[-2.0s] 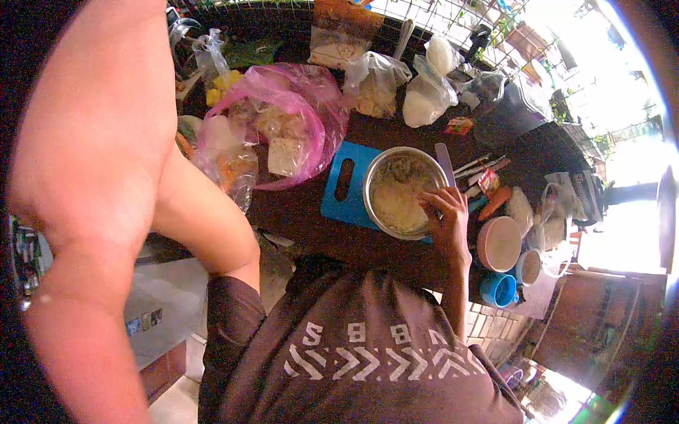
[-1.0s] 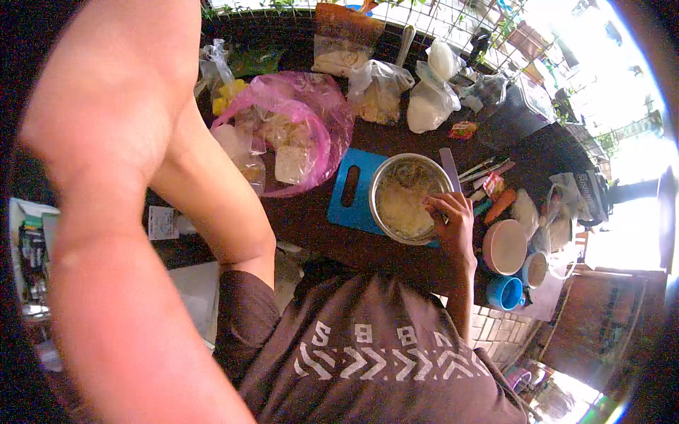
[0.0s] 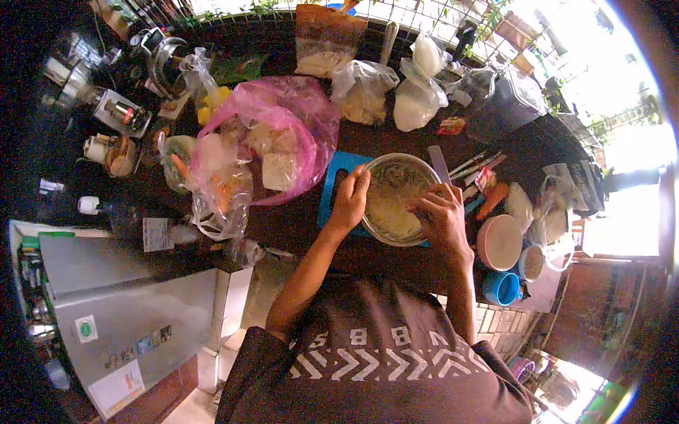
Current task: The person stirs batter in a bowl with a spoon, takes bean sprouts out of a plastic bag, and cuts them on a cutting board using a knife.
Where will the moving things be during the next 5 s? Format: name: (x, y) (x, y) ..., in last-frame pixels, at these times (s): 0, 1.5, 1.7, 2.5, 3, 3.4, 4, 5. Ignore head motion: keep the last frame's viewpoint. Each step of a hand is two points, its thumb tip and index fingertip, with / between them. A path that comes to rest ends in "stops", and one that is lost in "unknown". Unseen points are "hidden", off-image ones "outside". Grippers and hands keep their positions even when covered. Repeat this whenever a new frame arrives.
steel mixing bowl of batter: (401, 199) (413, 209) (413, 209) (408, 209) (405, 205) (401, 203) (398, 200) (400, 197)
metal spoon: (410, 205) (435, 210) (428, 207) (433, 208) (429, 197) (411, 213) (431, 193) (415, 199)
left hand: (368, 174)/(372, 166) (390, 192)/(395, 175) (387, 191)/(394, 175) (380, 188)/(384, 174) (375, 187)/(380, 174) (371, 186)/(374, 171) (359, 178)/(364, 169) (367, 183)/(362, 170)
right hand: (415, 208)/(414, 202) (446, 202)/(449, 207) (439, 205)/(443, 207) (439, 211)/(443, 203) (435, 207)/(436, 199) (427, 202)/(425, 207) (466, 190)/(448, 194) (428, 203)/(428, 201)

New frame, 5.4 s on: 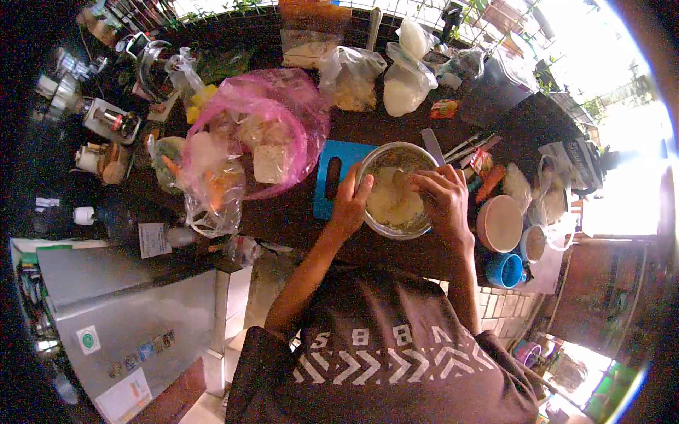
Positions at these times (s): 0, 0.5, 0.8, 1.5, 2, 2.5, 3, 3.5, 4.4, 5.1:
steel mixing bowl of batter: (399, 190) (400, 194) (401, 192) (393, 185) (393, 186) (392, 184) (391, 185) (387, 178) stops
metal spoon: (410, 178) (413, 192) (409, 178) (402, 198) (426, 175) (434, 173) (432, 170) (409, 187) (399, 190) (400, 189)
left hand: (370, 176)/(369, 163) (372, 179)/(374, 158) (372, 180)/(373, 156) (361, 173)/(360, 154) (361, 175)/(361, 158) (358, 176)/(359, 160) (358, 176)/(357, 158) (351, 162)/(334, 138) unknown
right hand: (417, 189)/(415, 181) (420, 202)/(420, 194) (422, 185)/(420, 178) (418, 187)/(412, 194) (457, 179)/(444, 179) (473, 184)/(456, 184) (470, 182)/(453, 180) (415, 192)/(414, 187) (405, 193)/(405, 187) (407, 194)/(405, 187)

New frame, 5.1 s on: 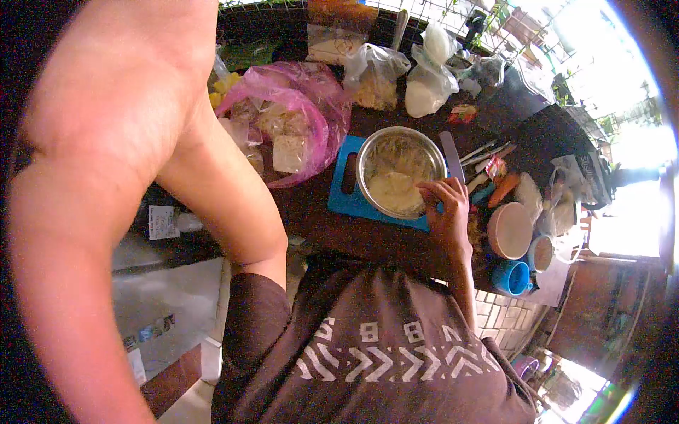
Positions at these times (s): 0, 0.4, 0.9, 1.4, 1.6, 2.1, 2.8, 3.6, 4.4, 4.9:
steel mixing bowl of batter: (401, 173) (401, 173) (400, 172) (413, 182) (415, 183) (413, 182) (410, 173) stops
metal spoon: (418, 187) (418, 185) (424, 187) (426, 176) (424, 171) (432, 174) (420, 193) (439, 173) (439, 170) (427, 175)
right hand: (424, 193)/(423, 185) (422, 191)/(423, 185) (436, 196)/(431, 186) (444, 189)/(434, 173) (442, 181)/(433, 171) (446, 189)/(440, 178) (432, 204)/(428, 193) (455, 192)/(451, 179) (455, 190)/(453, 179) (443, 191)/(441, 181)

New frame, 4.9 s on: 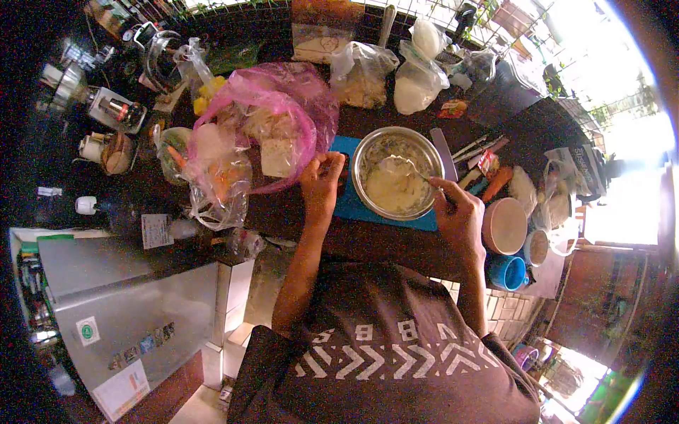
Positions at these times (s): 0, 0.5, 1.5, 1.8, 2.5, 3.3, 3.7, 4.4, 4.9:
steel mixing bowl of batter: (399, 173) (398, 173) (411, 190) (407, 186) (399, 177) (401, 178) (407, 183) stops
metal spoon: (419, 175) (416, 176) (408, 205) (416, 191) (443, 167) (420, 175) (408, 206) (418, 168) (408, 205)
left hand: (343, 158)/(339, 156) (360, 163)/(357, 154) (383, 179)/(384, 152) (377, 175)/(379, 150) (364, 167)/(366, 152) (370, 172)/(369, 149) (375, 175)/(378, 154) (387, 182)/(380, 149) (385, 187)/(385, 157)
right hand: (436, 191)/(433, 181) (435, 189)/(431, 180) (424, 215)/(420, 206) (433, 201)/(429, 194) (461, 187)/(455, 177) (441, 191)/(436, 179) (423, 216)/(420, 208) (442, 183)/(425, 167) (425, 216)/(420, 206)

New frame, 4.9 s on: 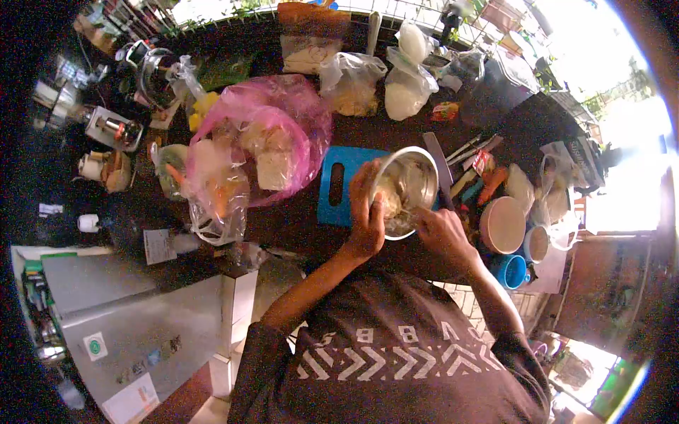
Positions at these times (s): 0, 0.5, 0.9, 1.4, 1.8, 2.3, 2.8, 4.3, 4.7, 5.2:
steel mixing bowl of batter: (403, 192) (386, 182) (384, 183) (383, 184) (382, 185) (385, 187) (380, 185) (380, 185) (381, 186) (386, 199)
metal spoon: (404, 211) (399, 196) (417, 179) (424, 176) (397, 182) (393, 194) (388, 183) (400, 205) (403, 202) (408, 208)
left hand: (379, 195)/(377, 166) (351, 173)/(353, 159) (346, 170)/(337, 153) (349, 189)/(336, 169) (343, 188)/(335, 169) (342, 178)/(344, 165) (343, 195)/(335, 178) (347, 212)/(337, 197) (348, 216)/(339, 203) (364, 236)/(351, 220)
right hand: (421, 220)/(416, 211) (417, 205)/(410, 200) (442, 193)/(432, 184) (451, 191)/(443, 183) (420, 193)/(413, 185) (411, 201)/(406, 194) (407, 197)/(400, 188) (424, 207)/(415, 202) (436, 205)/(420, 200) (433, 211)/(431, 210)

